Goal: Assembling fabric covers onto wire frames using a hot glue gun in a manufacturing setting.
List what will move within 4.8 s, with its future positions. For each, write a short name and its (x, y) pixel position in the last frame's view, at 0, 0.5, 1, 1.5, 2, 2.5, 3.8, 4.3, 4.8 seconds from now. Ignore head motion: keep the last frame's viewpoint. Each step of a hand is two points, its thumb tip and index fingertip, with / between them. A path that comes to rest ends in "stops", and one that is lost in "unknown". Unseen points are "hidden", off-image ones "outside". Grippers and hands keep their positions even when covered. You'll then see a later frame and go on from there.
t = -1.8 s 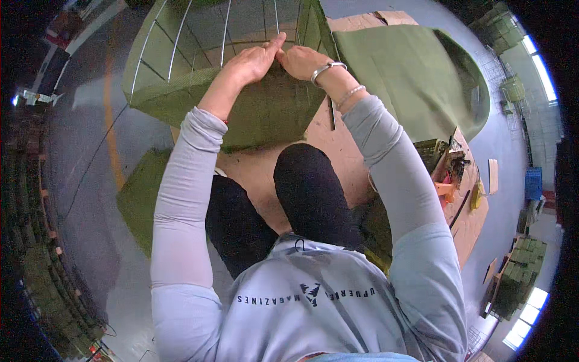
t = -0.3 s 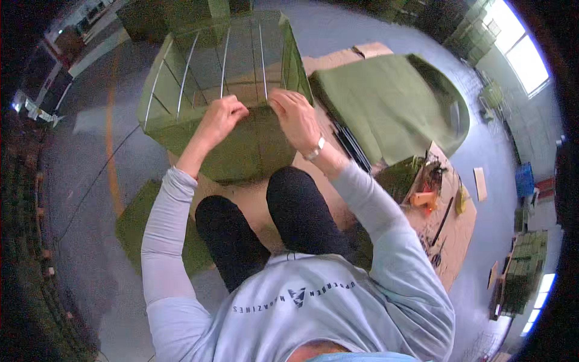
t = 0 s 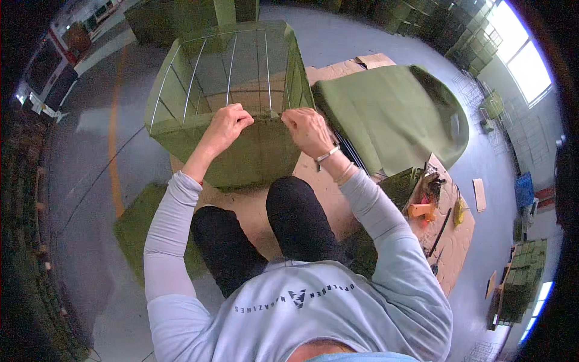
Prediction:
green fabric-covered wire frame: (231, 104) (230, 98) (234, 98) (238, 95) (238, 96) (236, 101) (231, 99) (232, 100) (232, 116)
left hand: (252, 121)/(248, 121) (258, 122)/(254, 124) (264, 124)/(260, 125) (268, 122)/(264, 123) (266, 123)/(263, 124) (262, 125)/(258, 126) (279, 124)/(277, 120) (286, 121)/(282, 118) (307, 118)/(299, 118)
right hand: (288, 119)/(290, 118) (311, 81)/(317, 86) (311, 68)/(323, 71) (314, 48)/(325, 53) (308, 40)/(318, 44) (308, 64)/(321, 64) (315, 123)/(314, 116) (318, 128)/(318, 118) (323, 118)/(326, 114)

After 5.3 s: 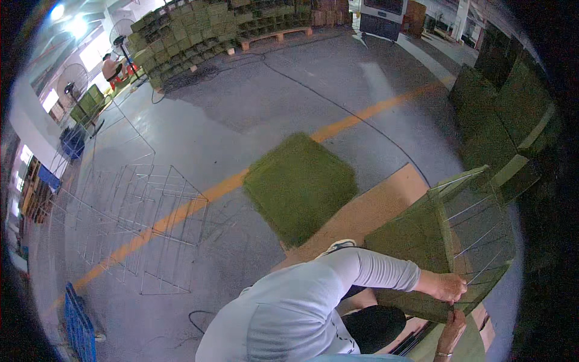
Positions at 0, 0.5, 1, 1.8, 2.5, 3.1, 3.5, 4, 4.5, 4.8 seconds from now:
green fabric-covered wire frame: (439, 244) (437, 242) (437, 245) (439, 246) (440, 245) (446, 237) (455, 241) (459, 241) (455, 224) (445, 233)
left hand: (451, 304)/(450, 297) (451, 299)/(450, 293) (452, 301)/(452, 294) (451, 302)/(451, 293) (453, 302)/(454, 294) (457, 282)/(462, 272) (478, 171)/(477, 161) (480, 165)/(481, 164) (485, 106)/(489, 101) (454, 134)/(458, 129)
right hand: (451, 313)/(453, 315) (453, 309)/(455, 312) (453, 309)/(455, 310) (455, 309)/(457, 307) (457, 307)/(459, 305) (457, 304)/(466, 297) (477, 298)/(484, 298) (467, 306)/(480, 299) (494, 284)/(507, 275) (470, 284)/(481, 277)

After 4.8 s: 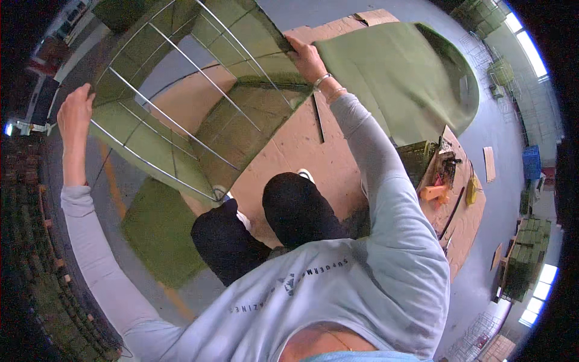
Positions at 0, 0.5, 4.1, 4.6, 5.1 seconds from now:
green fabric-covered wire frame: (199, 100) (187, 96) hidden hidden (199, 88)
orange hot glue gun: (437, 190) (437, 190) (339, 173) (397, 159) (379, 155)
left hand: (89, 92)/(87, 84) (99, 80)/(100, 71) unknown
right hand: (290, 52)/(286, 36) (353, 99)/(359, 85) (319, 190)/(320, 182) (381, 176)/(384, 161) (358, 155)/(360, 147)

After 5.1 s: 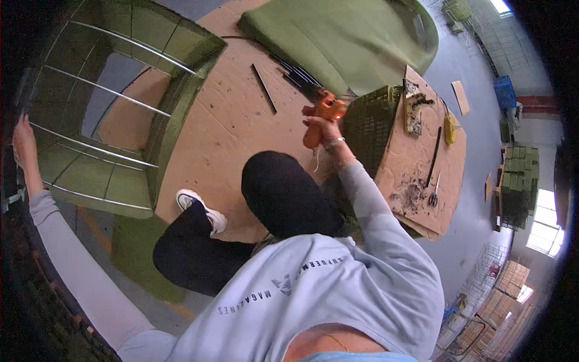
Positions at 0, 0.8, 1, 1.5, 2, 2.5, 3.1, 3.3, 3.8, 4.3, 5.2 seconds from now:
green fabric-covered wire frame: (118, 113) (79, 108) (80, 108) (69, 115) stops
orange hot glue gun: (324, 109) (278, 110) (276, 110) (289, 108) (295, 110) (239, 95) (229, 102) (227, 99) (222, 108) (207, 118) (212, 124)
black glue stick: (264, 88) (264, 88) (264, 88) (264, 88) (223, 105) (171, 65) (183, 113) (185, 111) (221, 124) (251, 106) (286, 68)
right hand: (301, 118)/(300, 108) (270, 119)/(267, 113) (269, 117)/(265, 113) (282, 113)/(280, 109) (283, 114)/(282, 109) (231, 113)/(236, 108) (220, 125)/(229, 116) (219, 123)/(228, 113) (216, 129)/(223, 118) (221, 148)/(225, 137) (225, 143)/(216, 135)

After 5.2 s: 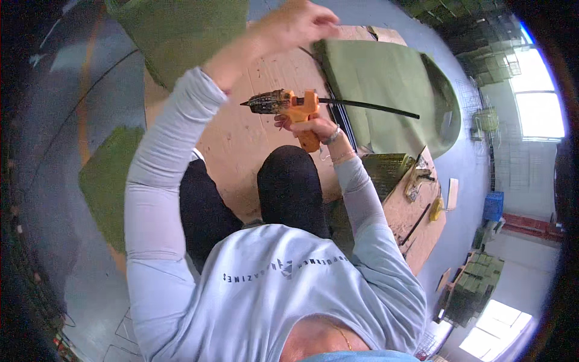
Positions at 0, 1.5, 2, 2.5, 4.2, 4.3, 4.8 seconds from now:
green fabric-covered wire frame: (181, 32) (181, 32) (181, 32) (181, 2) (230, 94) (203, 123) (203, 138)
orange hot glue gun: (291, 107) (298, 105) (323, 119) (337, 123) (385, 175) (364, 240) (328, 157)
black glue stick: (366, 106) (365, 109) (380, 132) (391, 145) (431, 271) (388, 360) (403, 203)
left hand: (337, 35)/(335, 26) (379, 117)/(375, 112) outside outside (184, 10)/(192, 9) (202, 29)/(215, 35) (177, 46)/(192, 58)
right hand: (292, 126)/(286, 117) (305, 132)/(309, 124) (315, 131)/(317, 119) (328, 133)/(329, 120) (324, 166)/(280, 142) (253, 209)/(178, 195) (320, 183)/(311, 165)

